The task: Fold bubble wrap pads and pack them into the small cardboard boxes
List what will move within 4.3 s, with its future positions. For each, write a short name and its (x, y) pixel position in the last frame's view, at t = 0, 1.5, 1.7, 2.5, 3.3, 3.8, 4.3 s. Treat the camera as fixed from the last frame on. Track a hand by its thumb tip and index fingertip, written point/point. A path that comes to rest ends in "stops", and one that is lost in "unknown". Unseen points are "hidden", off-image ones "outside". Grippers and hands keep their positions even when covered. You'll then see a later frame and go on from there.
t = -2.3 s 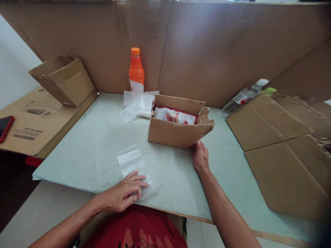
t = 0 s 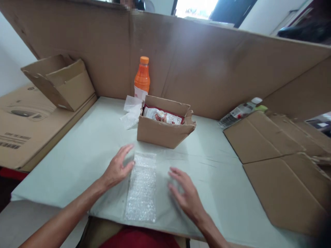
small cardboard box with white snack bags: (163, 125) (172, 126) (171, 127) (166, 123) stops
bubble wrap sheet: (142, 187) (142, 187) (142, 187) (141, 180) (152, 160) (152, 160) (150, 163)
bubble wrap sheet: (133, 105) (136, 108) (136, 106) (113, 160) (138, 219) (130, 231) (133, 204)
left hand: (132, 160)/(135, 146) (131, 102)/(126, 98) (127, 96)/(127, 96) (102, 153)/(104, 146) unknown
right hand: (171, 184)/(169, 174) (176, 147)/(185, 142) (174, 143)/(182, 140) (153, 156)/(153, 155) (146, 189)/(146, 182) (146, 178)/(145, 179) (152, 172)/(149, 164)

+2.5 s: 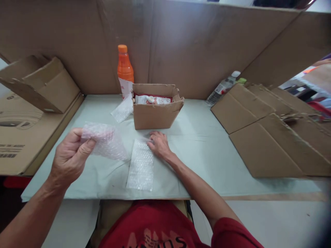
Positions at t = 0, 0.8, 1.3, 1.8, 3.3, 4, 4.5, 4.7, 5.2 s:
bubble wrap sheet: (141, 164) (148, 144) (148, 144) (146, 147) (146, 147) (144, 152) (147, 158) (145, 156) (149, 167)
bubble wrap sheet: (105, 141) (140, 191) (134, 198) (135, 180) (142, 161) (143, 163) (146, 164) (144, 160) (149, 168)
right hand: (149, 141)/(149, 140) (146, 168)/(145, 163) (145, 160)/(144, 161) (149, 154)/(146, 148) (147, 166)/(142, 163) (149, 170)/(144, 165) (151, 173)/(146, 167) (149, 166)/(146, 160) (153, 173)/(152, 162)

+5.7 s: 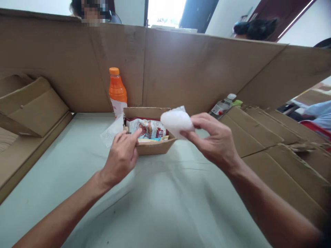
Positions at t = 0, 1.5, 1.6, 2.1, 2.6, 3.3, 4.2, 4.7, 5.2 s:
small cardboard box with white snack bags: (149, 132) (129, 191) (90, 202) (46, 200) (41, 129) (49, 114) (57, 119) stops
bubble wrap sheet: (177, 123) (129, 183) (100, 190) (72, 184) (57, 122) (61, 107) hidden hidden hidden
bubble wrap sheet: (177, 124) (129, 183) (100, 190) (72, 184) (57, 122) (61, 107) hidden hidden hidden
small cardboard box with red snack bags: (284, 176) (284, 176) (284, 176) (284, 176) (284, 176) (284, 176) (284, 176) (314, 201) (205, 181)
left hand: (133, 146)/(143, 128) (103, 229)/(84, 209) outside/(44, 235) (63, 231)/(25, 226) (71, 158)/(56, 150) (72, 140)/(64, 134) (90, 154)/(85, 146) (159, 232)/(166, 211) (145, 229)/(147, 207)
right hand: (180, 131)/(178, 129) (155, 190)/(154, 167) (130, 193)/(132, 164) (101, 200)/(103, 170) (74, 162)/(78, 142) (74, 141)/(77, 131) (125, 222)/(122, 211) (276, 178)/(285, 165) unknown

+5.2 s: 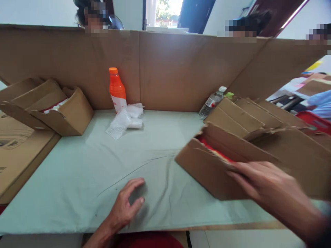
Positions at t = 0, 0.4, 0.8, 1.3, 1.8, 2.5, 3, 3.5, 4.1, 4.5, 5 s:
small cardboard box with red snack bags: (189, 160) (140, 155) (141, 154) (152, 133) (155, 135) (153, 135) (150, 136) (151, 136) (141, 125) stops
long bubble wrap strip: (119, 124) (119, 124) (119, 124) (119, 124) (121, 125) (118, 163) (121, 195) (117, 198) (116, 197) (136, 183) (140, 191)
left hand: (141, 199)/(144, 183) (115, 184)/(107, 170) (121, 183)/(116, 169) (130, 155)/(127, 140) (120, 120)/(118, 115) (111, 182)/(122, 181) (129, 201)/(134, 191) (126, 154)/(123, 140) (98, 198)/(98, 187) (110, 211)/(115, 193) (119, 158)/(117, 147)

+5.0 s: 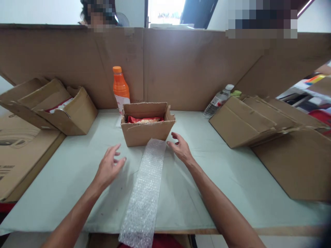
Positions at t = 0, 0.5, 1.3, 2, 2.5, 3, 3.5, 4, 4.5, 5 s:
small cardboard box with red snack bags: (147, 125) (145, 132) (144, 125) stops
long bubble wrap strip: (146, 192) (146, 192) (143, 195) (143, 188) (144, 178) (142, 181) (140, 190) (136, 196) (135, 188) (138, 201)
left hand: (125, 158)/(122, 146) (128, 147)/(124, 140) (135, 203)/(141, 193) (109, 236)/(127, 212) (131, 202)/(133, 186) (134, 208)/(137, 195) (131, 211)/(137, 199) (128, 210)/(132, 196) (122, 204)/(116, 184) (135, 203)/(128, 181)
right hand: (168, 141)/(169, 133) (165, 151)/(164, 142) (154, 153)/(153, 151) (154, 225)/(146, 222) (154, 221)/(148, 208) (156, 213)/(151, 205) (150, 208)/(144, 200) (147, 208)/(141, 201) (144, 202)/(139, 192) (143, 213)/(142, 194)

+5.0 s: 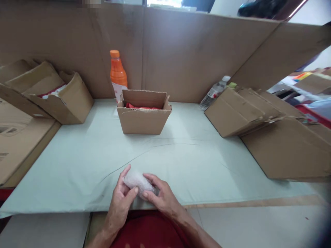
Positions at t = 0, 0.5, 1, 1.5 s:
long bubble wrap strip: (139, 184) (166, 139) (150, 115) (151, 116)
left hand: (136, 185)/(128, 168) (129, 124)/(133, 105) (128, 126)/(136, 113) (124, 124)/(122, 106)
right hand: (143, 194)/(142, 178) (172, 143)/(170, 142) (157, 113)/(158, 114) (168, 110)/(163, 113)

